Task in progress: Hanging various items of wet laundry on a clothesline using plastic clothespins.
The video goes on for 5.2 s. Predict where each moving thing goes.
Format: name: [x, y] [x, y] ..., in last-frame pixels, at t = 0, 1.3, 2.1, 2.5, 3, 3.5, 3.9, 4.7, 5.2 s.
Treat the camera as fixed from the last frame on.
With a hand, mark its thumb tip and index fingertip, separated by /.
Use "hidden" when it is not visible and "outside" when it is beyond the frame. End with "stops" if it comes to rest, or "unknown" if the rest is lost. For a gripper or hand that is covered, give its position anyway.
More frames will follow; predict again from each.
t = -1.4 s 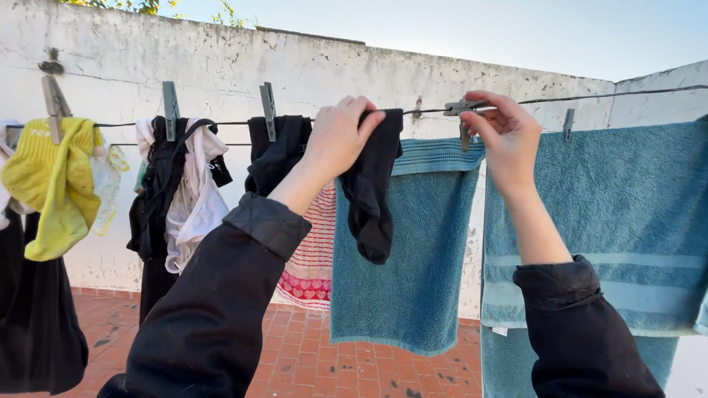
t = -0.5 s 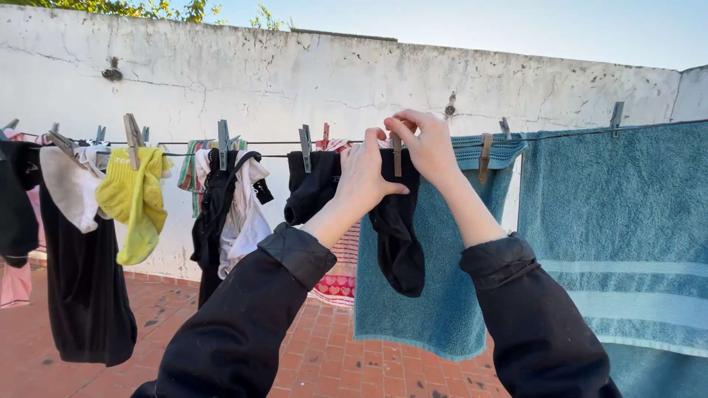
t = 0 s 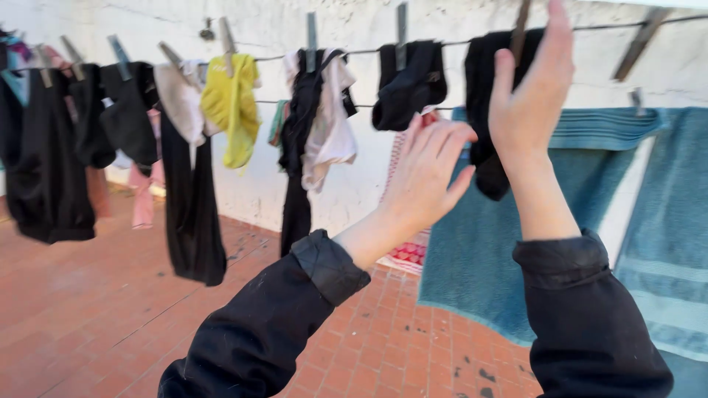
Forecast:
left hand: [468, 168]/[471, 138] outside outside outside outside outside outside outside outside
right hand: [505, 54]/[552, 5] outside outside outside outside outside outside outside outside

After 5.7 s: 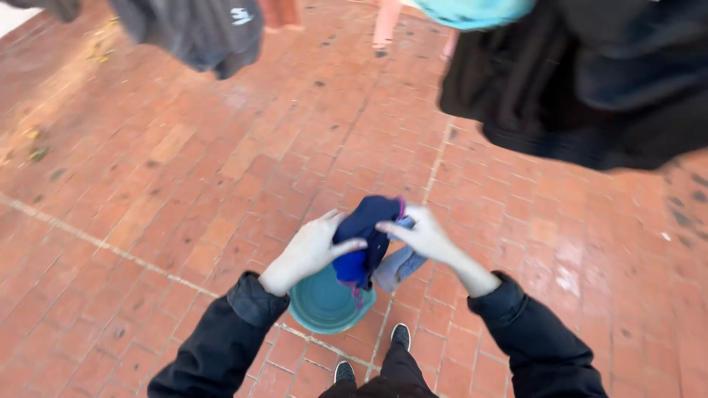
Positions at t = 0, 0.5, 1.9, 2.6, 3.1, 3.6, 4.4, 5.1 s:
navy and blue underwear with pink trim: [363, 241] [672, 315] hidden hidden hidden hidden hidden hidden
gray-blue sock: [400, 263] [690, 386] hidden hidden hidden hidden hidden hidden
left hand: [365, 244]/[350, 217] outside unknown
right hand: [379, 231]/[385, 229] outside unknown

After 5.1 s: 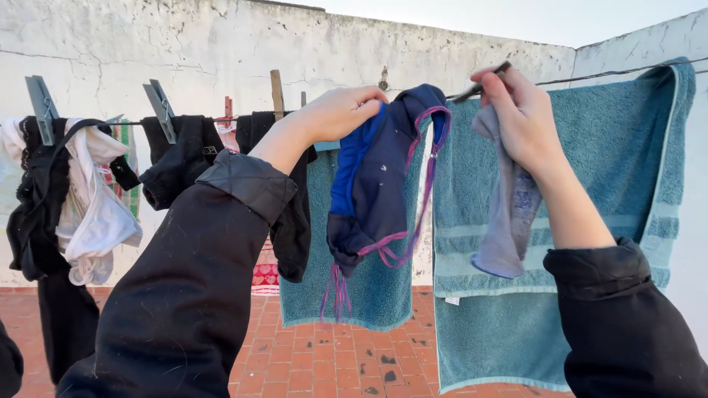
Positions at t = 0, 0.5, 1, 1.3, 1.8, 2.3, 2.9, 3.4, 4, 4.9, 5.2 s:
navy and blue underwear with pink trim: [378, 182] [374, 180] [368, 194] [364, 145] [364, 145] hidden hidden hidden hidden hidden hidden
gray-blue sock: [509, 205] [454, 184] [429, 198] [423, 220] [366, 367] outside outside hidden hidden hidden hidden
dark gray-brown clothespin: [482, 83] [403, 84] [385, 121] [381, 72] hidden hidden hidden hidden hidden hidden hidden
left hand: [376, 103]/[384, 106] [379, 158]/[381, 118] [373, 166]/[366, 120] [371, 102]/[358, 50] [285, 344]/[296, 322] outside outside unknown
right hand: [489, 79]/[473, 78] [410, 69]/[401, 66] [385, 115]/[382, 100] [393, 112]/[398, 85] [330, 296]/[333, 286] outside outside unknown

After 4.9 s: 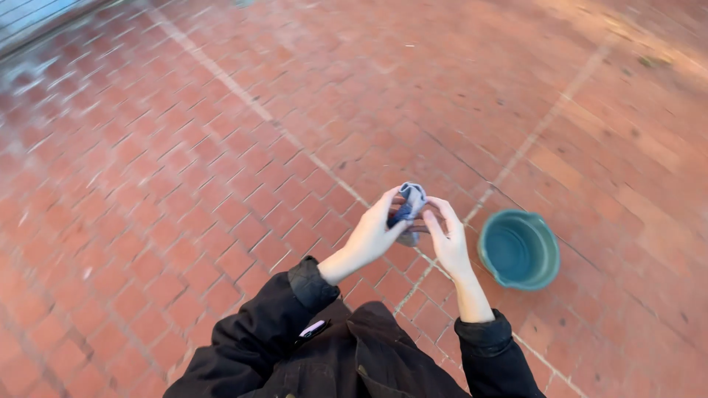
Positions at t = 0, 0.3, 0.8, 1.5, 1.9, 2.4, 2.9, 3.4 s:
gray-blue sock: [407, 210] [475, 161] [563, 58] outside outside outside outside outside
left hand: [409, 224]/[403, 186] [478, 160]/[489, 135] [565, 66]/[573, 44] outside outside outside outside outside
right hand: [420, 214]/[417, 202] [482, 165]/[490, 152] [576, 60]/[580, 55] outside outside outside outside outside

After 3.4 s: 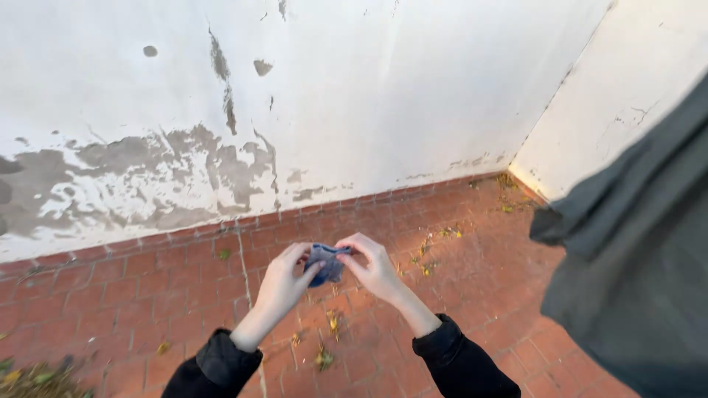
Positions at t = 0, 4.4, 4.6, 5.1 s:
gray-blue sock: [324, 264] [318, 46] [325, 32] [360, 54]
weathered gray clothespin: hidden hidden outside [383, 46]
left hand: [320, 266]/[318, 251] [311, 43]/[311, 38] [320, 16]/[320, 12] [362, 40]/[364, 39]
right hand: [336, 255]/[333, 247] outside outside [381, 50]/[386, 43]

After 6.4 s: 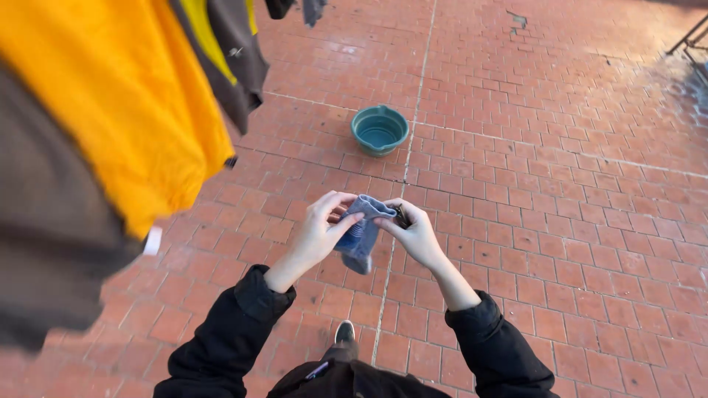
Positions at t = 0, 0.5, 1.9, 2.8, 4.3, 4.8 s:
gray-blue sock: [362, 232] [424, 109] outside outside outside outside
weathered gray clothespin: [399, 216] [456, 108] outside outside outside outside
left hand: [362, 215]/[358, 200] [421, 104]/[420, 97] outside outside outside outside
right hand: [370, 225]/[373, 209] [436, 107]/[439, 102] outside outside outside outside

